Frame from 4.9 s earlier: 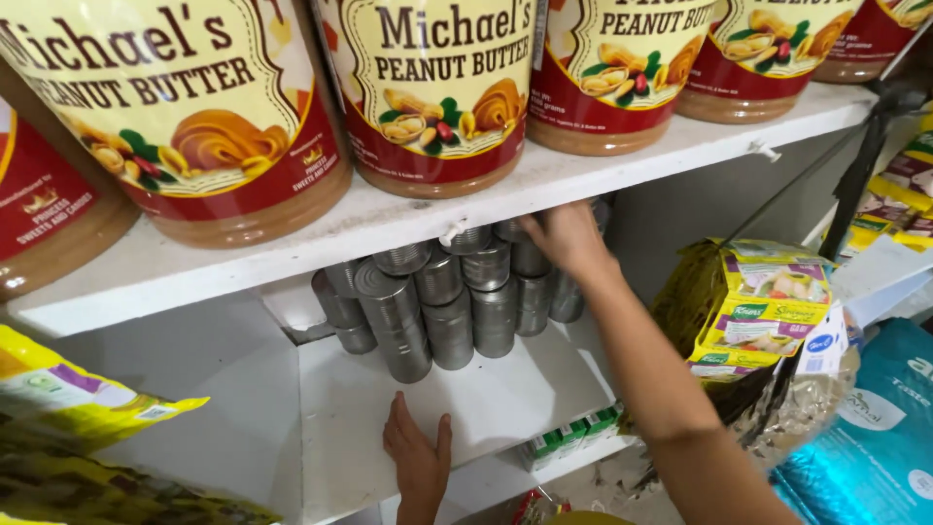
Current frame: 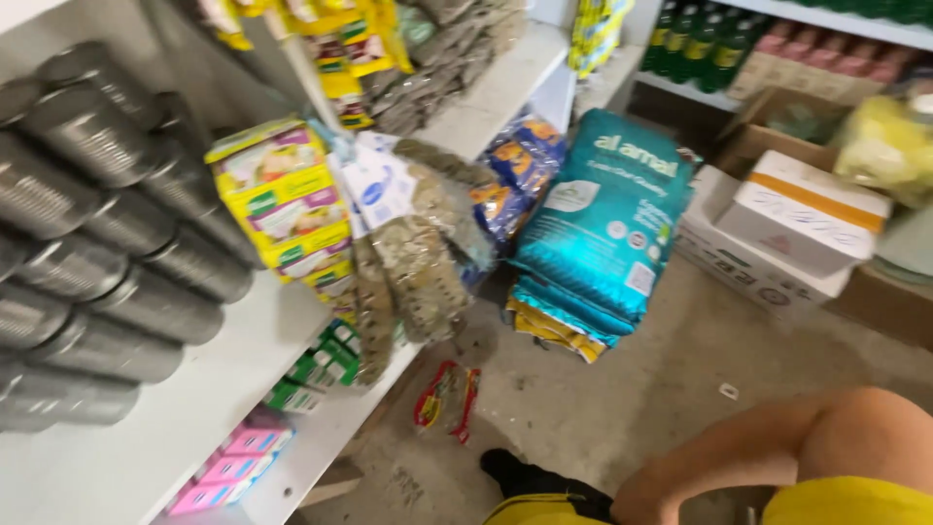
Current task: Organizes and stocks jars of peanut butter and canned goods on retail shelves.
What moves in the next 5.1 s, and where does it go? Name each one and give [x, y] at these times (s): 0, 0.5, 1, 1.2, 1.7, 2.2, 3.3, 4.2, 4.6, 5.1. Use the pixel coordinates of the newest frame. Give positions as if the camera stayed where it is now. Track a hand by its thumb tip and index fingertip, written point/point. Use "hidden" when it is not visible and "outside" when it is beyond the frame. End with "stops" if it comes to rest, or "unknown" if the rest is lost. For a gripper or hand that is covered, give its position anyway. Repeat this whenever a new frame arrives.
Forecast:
silver tin can: hidden hidden hidden hidden outside outside outside [83, 457] [60, 435] [32, 441]
silver tin can: hidden hidden hidden hidden [135, 181] [135, 181] [135, 181] [135, 181] [135, 181] [222, 149]
right hand: outside [706, 494]/[706, 502] [554, 423]/[552, 426] [517, 419]/[511, 411] [389, 419]/[362, 408] [208, 416]/[169, 365] outside [81, 474]/[47, 441] [187, 266]/[179, 246] [224, 172]/[239, 130]

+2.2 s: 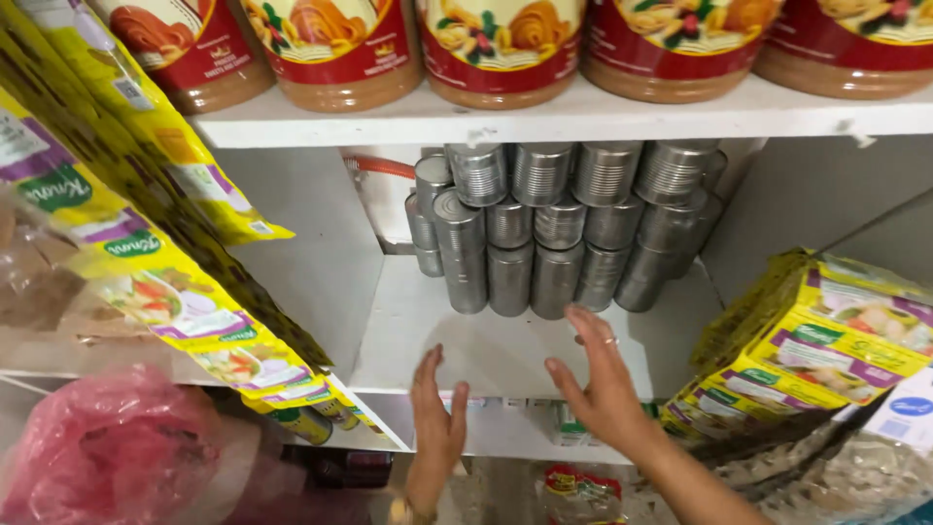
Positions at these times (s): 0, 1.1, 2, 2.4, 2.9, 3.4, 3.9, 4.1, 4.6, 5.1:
silver tin can: [478, 172] [419, 209] [405, 293] [396, 265] stops
silver tin can: [674, 169] [674, 169] [674, 169] [674, 169] [734, 189] [790, 208] [750, 220] [723, 262] [711, 273] [696, 275]
left hand: [455, 385]/[439, 351] [437, 356]/[407, 335] [421, 319]/[409, 317] [411, 296]/[398, 294] [456, 358]/[431, 335] [454, 356]/[431, 334] [448, 355]/[428, 334] [449, 354]/[430, 334] [448, 357]/[428, 333] [486, 246]/[424, 213]
right hand: [548, 370]/[564, 318] [415, 218]/[429, 167] [438, 322]/[442, 286] [624, 259]/[637, 243] [672, 199]/[716, 177] [749, 213]/[849, 212] [708, 241]/[791, 232] [690, 280]/[757, 277] [691, 293]/[754, 298] [620, 326]/[648, 316]

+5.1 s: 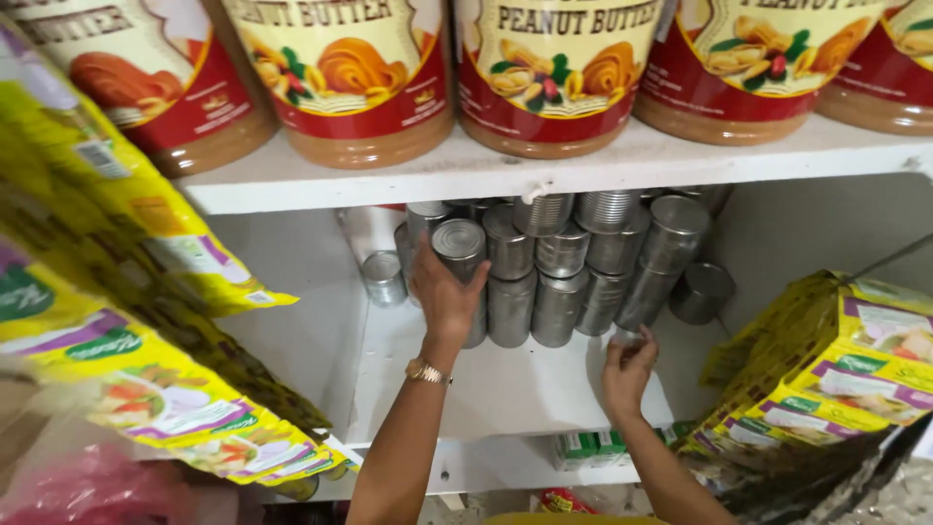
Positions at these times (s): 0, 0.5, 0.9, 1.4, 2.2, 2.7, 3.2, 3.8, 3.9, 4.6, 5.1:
silver tin can: [542, 213] [542, 213] [542, 213] [542, 213] [542, 213] [542, 213] [542, 213] [542, 213] [542, 213] [520, 214] [400, 238]
silver tin can: [606, 210] [606, 210] [606, 210] [606, 210] [618, 216] [791, 233] [746, 253] [727, 251] [729, 263] stops
silver tin can: [458, 248] [371, 278] [373, 247] [373, 249] [373, 249] [373, 249] [373, 249] [373, 249] [373, 249] [373, 249] hidden
left hand: [488, 266]/[422, 233] [402, 283]/[339, 279] [396, 266]/[351, 259] [418, 315]/[392, 293] [454, 390]/[437, 366] [449, 381]/[434, 357] [445, 379]/[427, 357] [446, 383]/[428, 360] [448, 385]/[428, 361] [565, 211]/[524, 209] [446, 226]/[354, 208]
right hand: [618, 339]/[644, 328] [619, 345]/[637, 332] [619, 345]/[635, 333] [617, 347]/[632, 334] [591, 217]/[632, 182] [720, 247]/[829, 243] [696, 269]/[780, 257] [693, 285]/[744, 280] [688, 288]/[735, 285] [574, 376]/[587, 350] [574, 380]/[583, 354]

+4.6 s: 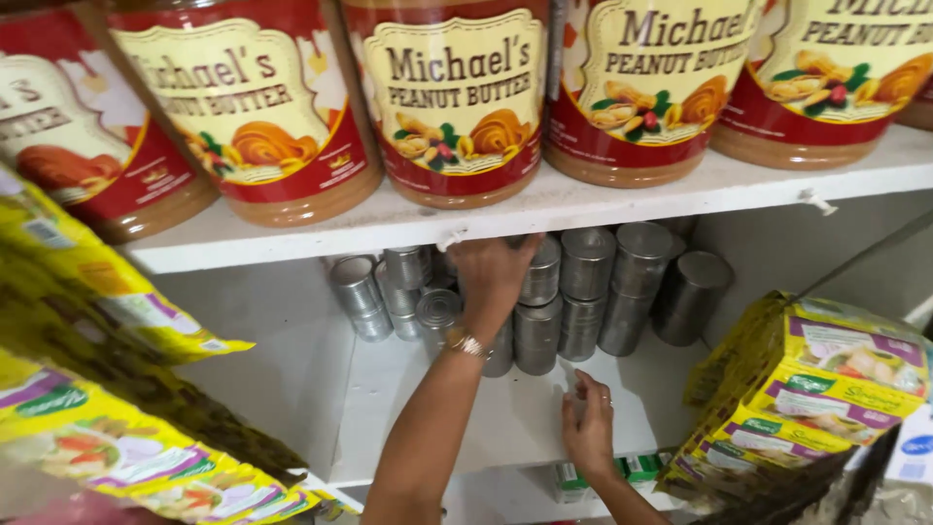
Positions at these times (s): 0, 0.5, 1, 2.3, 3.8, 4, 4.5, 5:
silver tin can: [499, 242] [381, 272] hidden [368, 281] stops
left hand: [540, 237]/[502, 238] [426, 258]/[338, 245] [353, 255]/[320, 251] [447, 258]/[432, 243] [390, 362]/[361, 353] [430, 297]/[404, 276] [463, 240]/[459, 225] [398, 324]/[329, 301]
right hand: [566, 397]/[578, 371] [566, 402]/[574, 375] [565, 404]/[573, 379] [563, 403]/[567, 379] [566, 402]/[567, 381] [564, 402]/[565, 381] [565, 402]/[565, 381] [559, 405]/[558, 385]

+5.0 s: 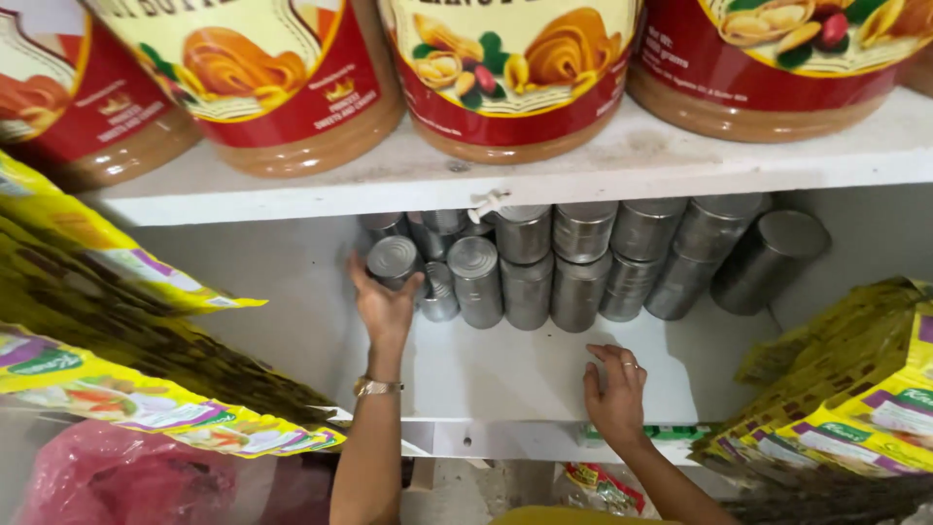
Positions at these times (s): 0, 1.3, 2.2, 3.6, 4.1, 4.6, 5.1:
silver tin can: hidden hidden [717, 316] [713, 317] [697, 318] [510, 348] [503, 350]
silver tin can: [522, 233] [522, 233] [522, 233] [374, 217] [393, 226] stops
left hand: [421, 276]/[349, 250] [411, 256]/[320, 229] [529, 383]/[498, 346] [405, 202]/[353, 185] [515, 372]/[495, 343] [507, 388]/[476, 347] [521, 379]/[472, 342]
right hand: [589, 368]/[590, 348] [591, 372]/[590, 352] [676, 330]/[752, 313] [680, 328]/[760, 322] [660, 332]/[737, 323] [515, 379]/[541, 319] [555, 226]/[607, 170]

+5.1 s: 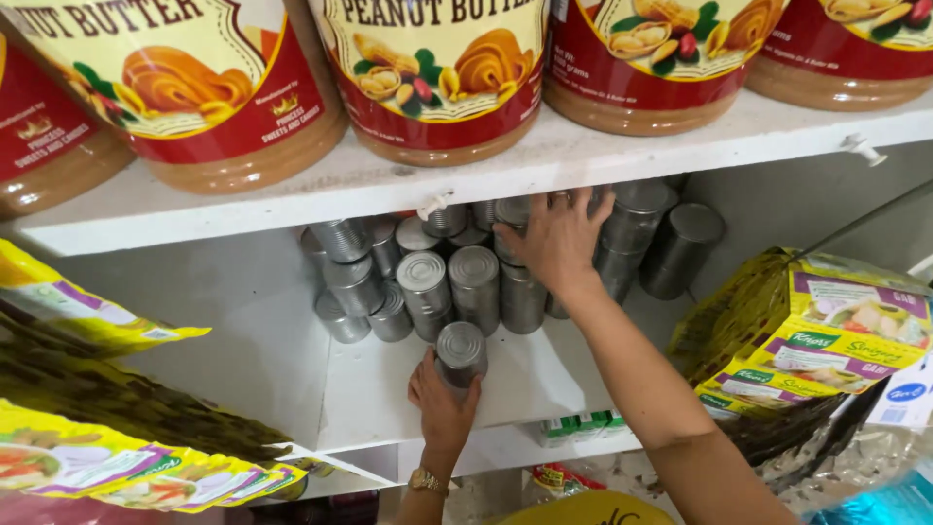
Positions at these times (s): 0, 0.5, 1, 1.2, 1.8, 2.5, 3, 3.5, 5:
silver tin can: [513, 230] [524, 245] [540, 326] [534, 343] [522, 338] [506, 335] stops
silver tin can: [583, 216] [583, 216] [583, 216] [583, 216] [583, 216] [569, 208] [584, 296] [555, 325] [557, 334]
silver tin can: [639, 216] [639, 216] [639, 216] [639, 216] [639, 216] [639, 216] [639, 216] [639, 216] [609, 316]
left hand: [480, 381]/[430, 349] [476, 382]/[428, 349] [478, 380]/[426, 349] [476, 380]/[424, 349] [544, 365]/[493, 302] [466, 375]/[419, 351] [469, 376]/[425, 351] stops
right hand: [500, 229]/[542, 175] [508, 276]/[537, 214] [555, 322]/[567, 295] [563, 322]/[531, 323] [570, 326]/[574, 312] [543, 228]/[591, 182] [567, 316]/[605, 269] [540, 348]/[578, 301] [599, 325]/[647, 290]

